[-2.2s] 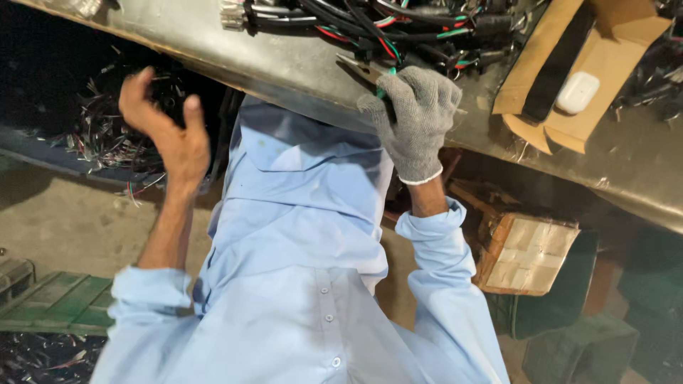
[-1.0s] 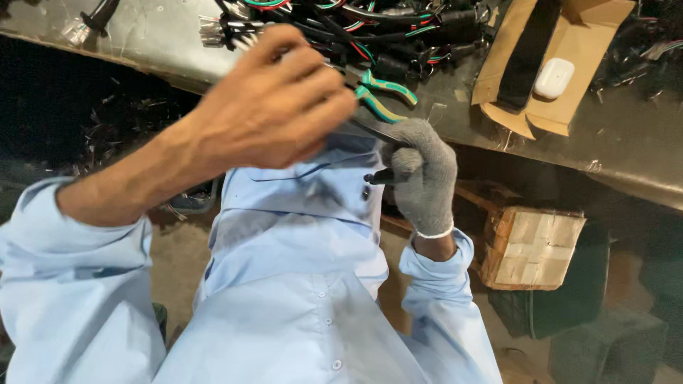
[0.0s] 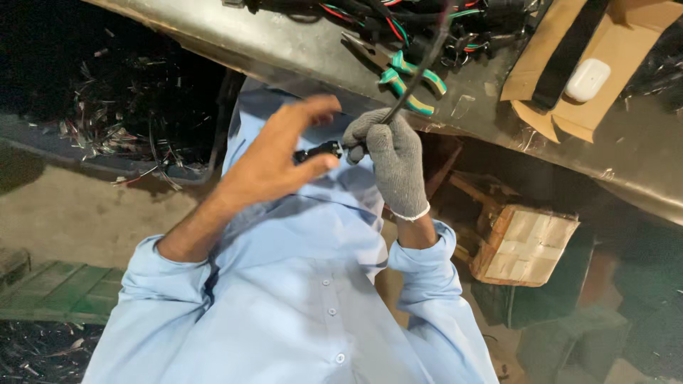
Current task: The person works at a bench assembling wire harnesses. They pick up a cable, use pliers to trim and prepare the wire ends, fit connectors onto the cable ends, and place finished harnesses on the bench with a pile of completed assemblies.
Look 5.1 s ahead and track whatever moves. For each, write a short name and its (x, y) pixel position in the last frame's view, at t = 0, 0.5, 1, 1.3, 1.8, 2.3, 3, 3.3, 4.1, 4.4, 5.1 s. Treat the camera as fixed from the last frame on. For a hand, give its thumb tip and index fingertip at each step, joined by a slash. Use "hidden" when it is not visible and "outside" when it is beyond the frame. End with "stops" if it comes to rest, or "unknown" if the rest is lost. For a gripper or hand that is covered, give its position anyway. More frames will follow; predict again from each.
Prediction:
green and yellow handled pliers: (397, 71) (397, 71) (397, 71) (397, 71) (397, 71) (380, 131) (348, 151) (341, 160) (334, 152) (334, 150) (354, 149)
black wire harness with connectors: (403, 98) (411, 155) (408, 129) (403, 119) (403, 116) (381, 92) (386, 125) (378, 102) (373, 94) stops
left hand: (330, 165)/(320, 116) (321, 152)/(316, 130) (326, 159)/(330, 142) (332, 163)/(335, 141) (330, 169)/(335, 145) (324, 153)/(312, 111) (319, 160)/(319, 139) (324, 154)/(310, 121) (318, 138)/(309, 110) (307, 132)/(304, 109) (302, 122)/(312, 114)
right hand: (374, 127)/(360, 131) (340, 156)/(342, 138) (334, 156)/(342, 142) (341, 156)/(346, 143) (334, 150)/(338, 151) (375, 112)/(393, 101) (335, 151)/(337, 136) (324, 165)/(337, 152) (314, 155)/(329, 151) (320, 161)/(333, 142) (347, 156)/(355, 138)

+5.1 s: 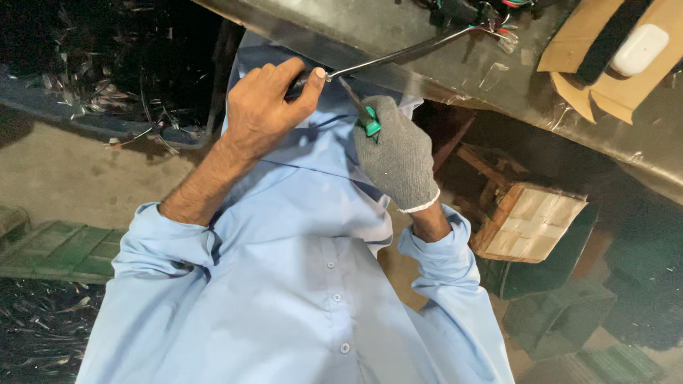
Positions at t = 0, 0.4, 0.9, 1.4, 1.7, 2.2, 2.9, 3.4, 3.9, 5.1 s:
green and yellow handled pliers: (366, 117) (356, 126) (356, 123) (357, 124) (357, 127) (357, 125) (354, 124) (350, 118) (353, 110) (408, 35)
left hand: (310, 84)/(323, 75) (310, 87)/(326, 79) (324, 102)/(320, 72) (317, 105)/(320, 77) (326, 109)/(316, 82) (322, 110)/(318, 83) (323, 108)/(321, 80) (308, 101)/(317, 74) (330, 113)/(318, 79) outside
right hand: (358, 126)/(368, 105) (345, 139)/(357, 121) (342, 133)/(357, 119) (342, 134)/(358, 116) (344, 137)/(359, 116) (345, 133)/(358, 115) (338, 133)/(356, 112) (333, 128)/(350, 109) (339, 116)/(349, 93) (371, 45)/(416, 5)

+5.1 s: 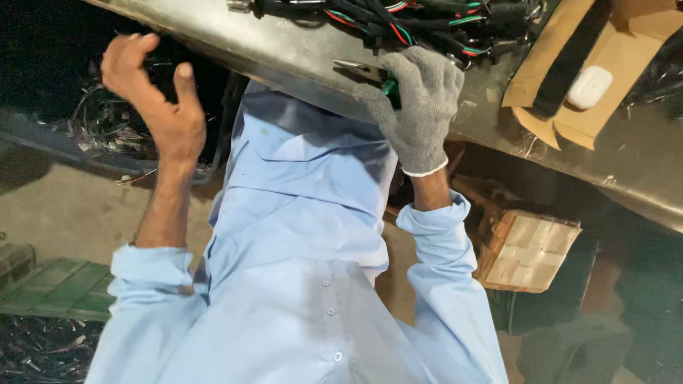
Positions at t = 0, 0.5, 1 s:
green and yellow handled pliers: (386, 83) (403, 80) (403, 80)
black wire harness with connectors: hidden (365, 27) (346, 154)
left hand: (192, 56)/(151, 35) (328, 76)/(354, 66) (319, 143)/(299, 122)
right hand: (357, 91)/(390, 60) (396, 124)/(424, 108) (355, 162)/(351, 150)

